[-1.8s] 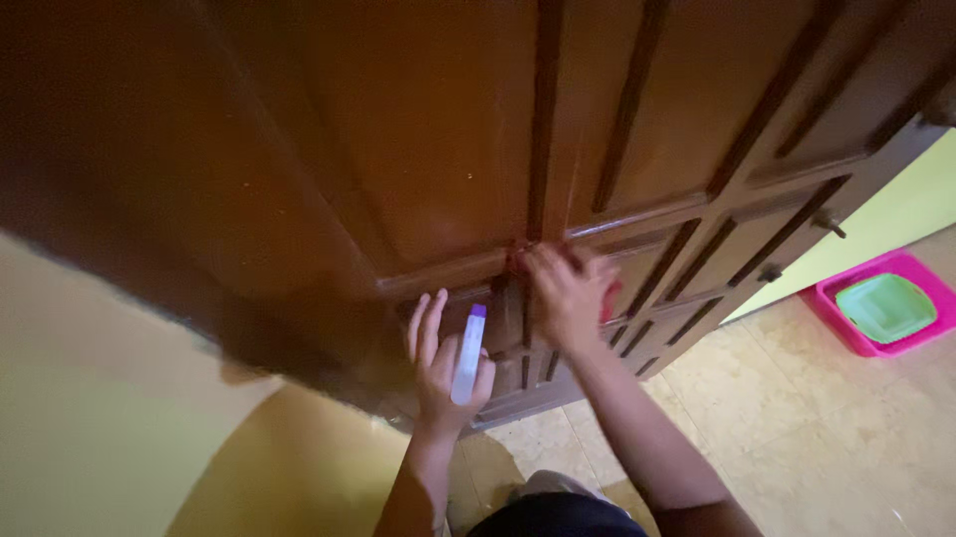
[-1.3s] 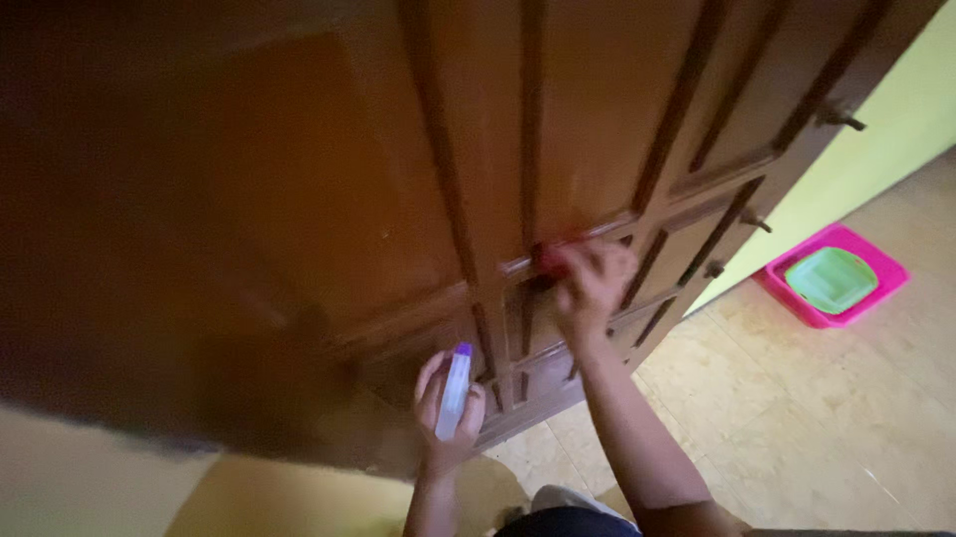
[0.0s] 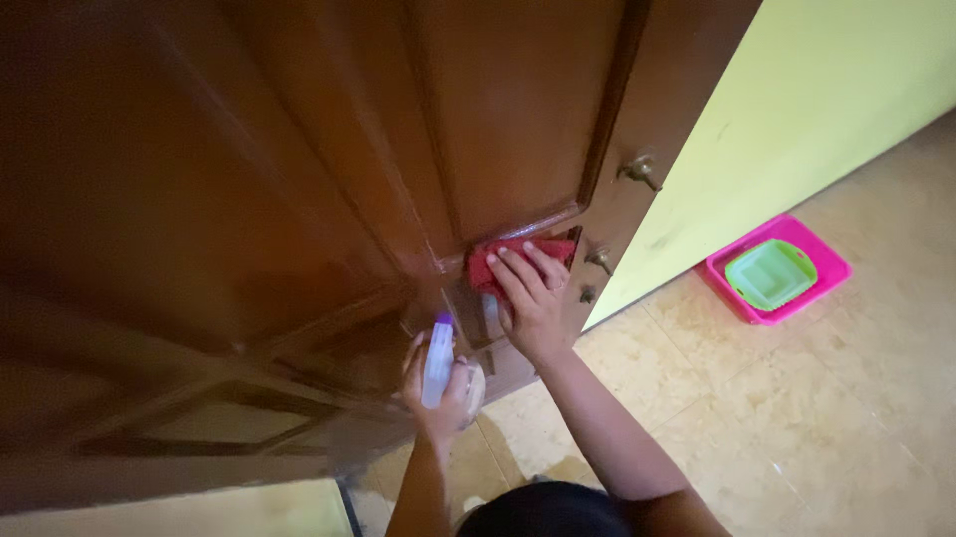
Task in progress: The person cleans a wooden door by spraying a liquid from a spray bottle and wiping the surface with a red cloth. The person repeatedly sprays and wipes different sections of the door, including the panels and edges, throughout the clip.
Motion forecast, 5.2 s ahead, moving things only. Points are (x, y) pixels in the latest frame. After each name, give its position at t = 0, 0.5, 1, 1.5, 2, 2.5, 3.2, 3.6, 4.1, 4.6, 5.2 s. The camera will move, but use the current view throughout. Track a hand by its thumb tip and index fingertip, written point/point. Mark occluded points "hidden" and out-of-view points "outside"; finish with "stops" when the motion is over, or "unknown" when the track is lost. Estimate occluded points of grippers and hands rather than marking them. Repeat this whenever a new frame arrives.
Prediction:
red cloth: (512, 263) (527, 275) (507, 250) (411, 325) (397, 340) (326, 377) (141, 447) (198, 443) (162, 442) (170, 402) (388, 318)
clear spray bottle with purple nozzle: (447, 371) (458, 369) (383, 384) (343, 408) (310, 441) (254, 485) (188, 523) (181, 522) (180, 524) (213, 517) (316, 458)
left hand: (457, 361)/(449, 341) (468, 360)/(458, 340) (399, 374)/(387, 355) (358, 400)/(348, 383) (326, 433)/(318, 416) (267, 472)/(256, 454) (194, 507)/(172, 494) (189, 513)/(166, 501) (186, 513)/(159, 500) (220, 501)/(194, 485) (328, 450)/(314, 427)
right hand: (505, 295)/(496, 265) (527, 302)/(508, 274) (499, 277)/(501, 237) (404, 350)/(387, 328) (399, 359)/(383, 332) (330, 400)/(303, 377) (187, 461)/(112, 457) (212, 481)/(154, 463) (184, 452)/(127, 453) (210, 406)/(152, 401) (393, 327)/(391, 304)

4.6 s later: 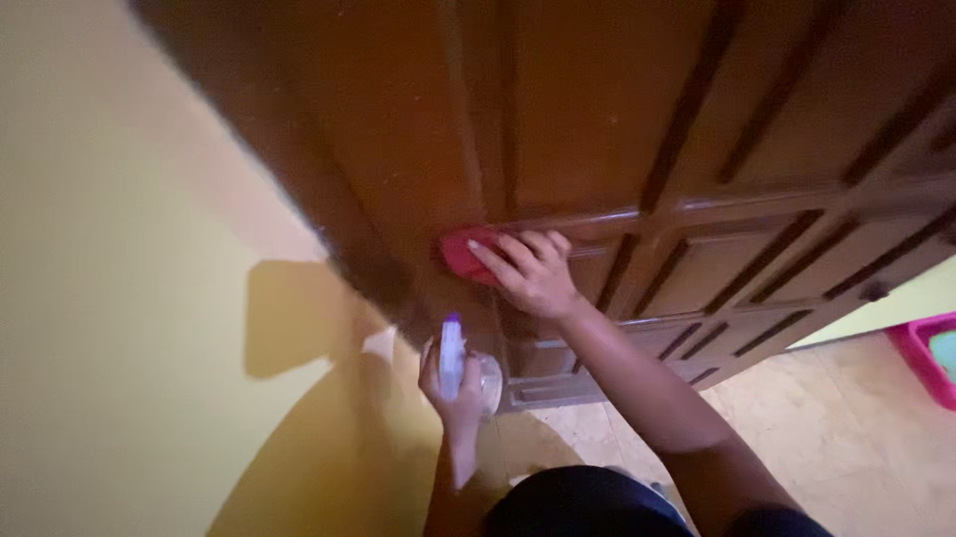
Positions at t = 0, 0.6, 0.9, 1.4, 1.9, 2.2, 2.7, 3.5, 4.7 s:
red cloth: (478, 254) (676, 254) (758, 242) (727, 272) (911, 128) (804, 241) outside (947, 197) outside
clear spray bottle with purple nozzle: (462, 367) (561, 355) (609, 357) (658, 335) (675, 326) (679, 311) (721, 294) (724, 291) (714, 296)
left hand: (469, 357)/(455, 333) (572, 353)/(567, 328) (619, 355)/(616, 329) (672, 330)/(674, 309) (689, 321)/(694, 297) (697, 305)/(701, 283) (734, 289)/(742, 264) stops
right hand: (497, 271)/(476, 245) (674, 265)/(688, 241) (751, 267)/(784, 227) (726, 295)/(749, 253) (851, 149)/(910, 105) (776, 251)/(782, 230) (892, 208)/outside (896, 211)/outside (948, 152)/outside

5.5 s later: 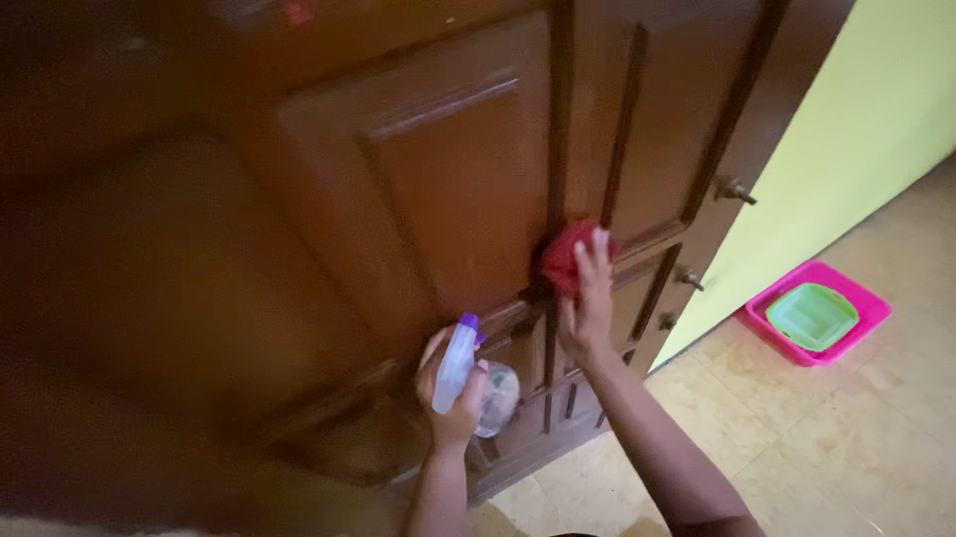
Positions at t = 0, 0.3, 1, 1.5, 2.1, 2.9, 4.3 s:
red cloth: (575, 257) (598, 130) (588, 130) (586, 225) (503, 333) (362, 284) (419, 364)
clear spray bottle with purple nozzle: (469, 377) (453, 387) (410, 410) (393, 424) (372, 454) (349, 458) (340, 455)
left hand: (477, 364)/(467, 333) (458, 378)/(451, 345) (420, 397)/(412, 360) (410, 409)/(402, 396) (380, 442)/(373, 443) (357, 454)/(339, 444) (348, 449)/(335, 445)
right hand: (569, 278)/(579, 240) (553, 170)/(580, 119) (550, 171)/(587, 121) (566, 248)/(599, 213) (492, 360)/(504, 332) (365, 315)/(336, 279) (415, 404)/(406, 365)

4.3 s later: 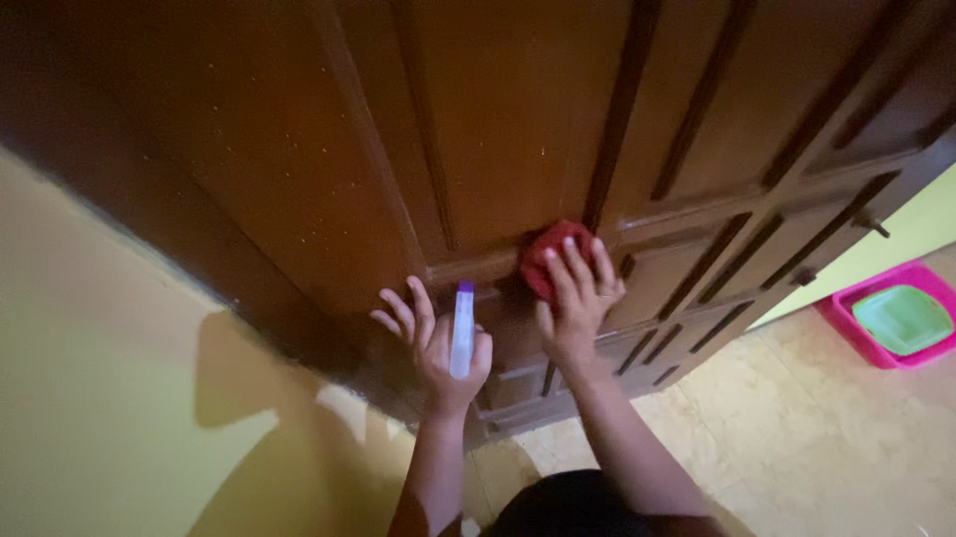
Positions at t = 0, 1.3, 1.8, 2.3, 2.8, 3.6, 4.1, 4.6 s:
red cloth: (557, 260) (560, 283) (565, 268) (603, 262) (572, 265) (534, 275) (521, 246) (475, 219)
clear spray bottle with purple nozzle: (463, 334) (469, 343) (468, 344) (475, 344) (478, 346) (483, 344) (484, 346) (480, 356)
left hand: (473, 329)/(458, 324) (479, 334)/(467, 332) (478, 337)/(467, 334) (482, 338)/(472, 339) (487, 340)/(473, 340) (491, 341)/(477, 330) (490, 341)/(479, 319) (487, 343)/(474, 334)
right hand: (541, 301)/(547, 256) (551, 308)/(551, 271) (559, 301)/(561, 260) (593, 295)/(597, 256) (567, 299)/(564, 259) (552, 315)/(535, 269) (496, 281)/(502, 240) (462, 264)/(454, 221)

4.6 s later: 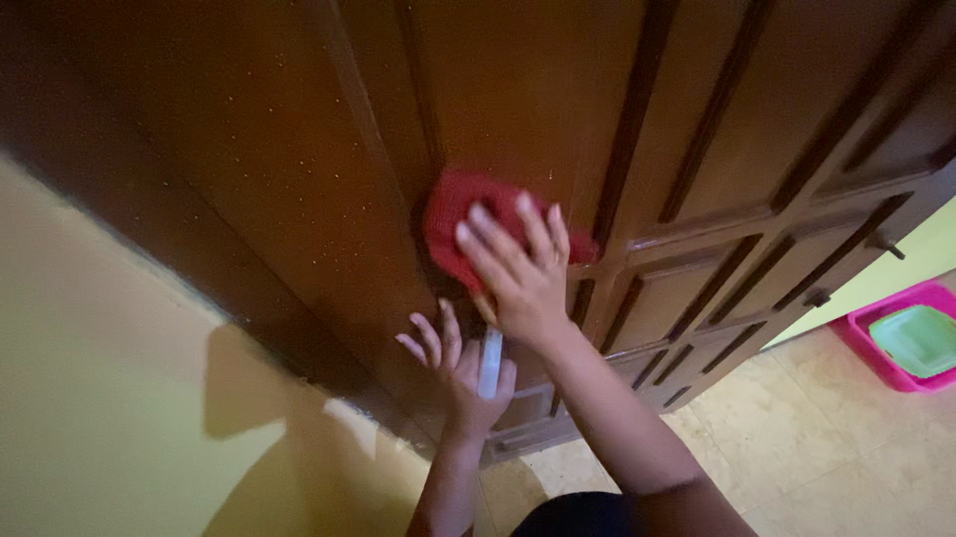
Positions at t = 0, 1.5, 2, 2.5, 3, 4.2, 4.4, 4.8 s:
red cloth: (490, 227) (487, 311) (487, 323) (350, 325) (363, 242) (360, 229) (359, 237) (358, 245)
clear spray bottle with purple nozzle: (490, 362) (503, 372) (558, 334) (553, 317) (548, 323) (558, 332) stops
left hand: (497, 350)/(484, 341) (520, 353)/(506, 316) (517, 361)/(507, 330) (407, 316)/(392, 299) (430, 241)/(416, 208) (427, 227)/(410, 192) (426, 236)/(408, 206) (424, 238)/(403, 205)
right hand: (476, 271)/(469, 229) (541, 379)/(533, 313) (538, 358)/(543, 289) (531, 318)/(541, 268) (530, 329)/(531, 277) stops

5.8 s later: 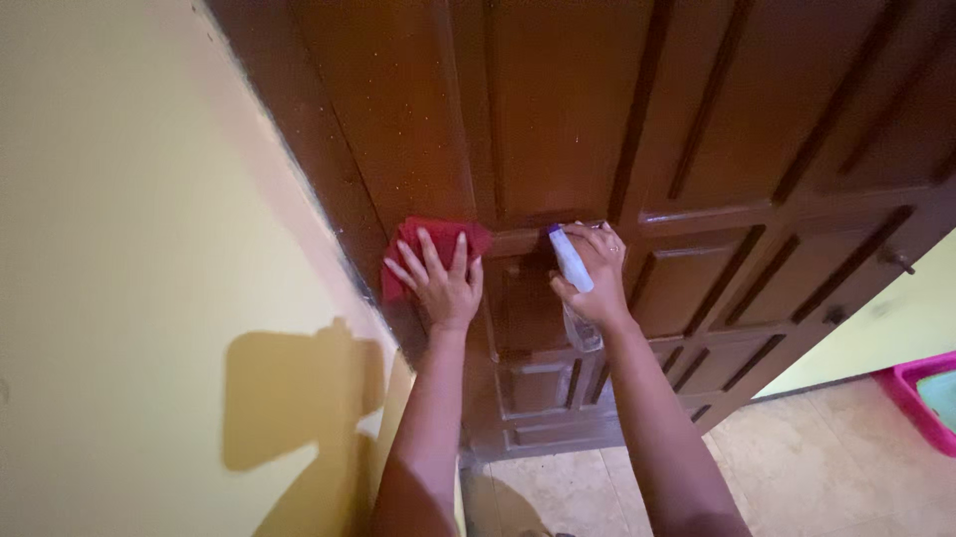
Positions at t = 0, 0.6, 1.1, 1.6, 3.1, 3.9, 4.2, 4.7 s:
red cloth: (433, 254) (420, 240) (437, 214) (411, 165) (447, 210) (401, 252) (423, 221) (397, 243)
left hand: (477, 255)/(460, 228) (466, 239)/(450, 209) (480, 224)/(473, 193) (467, 173)/(449, 134) (489, 220)/(480, 188) (440, 244)/(418, 220) (464, 225)/(445, 196) (442, 245)/(416, 217)

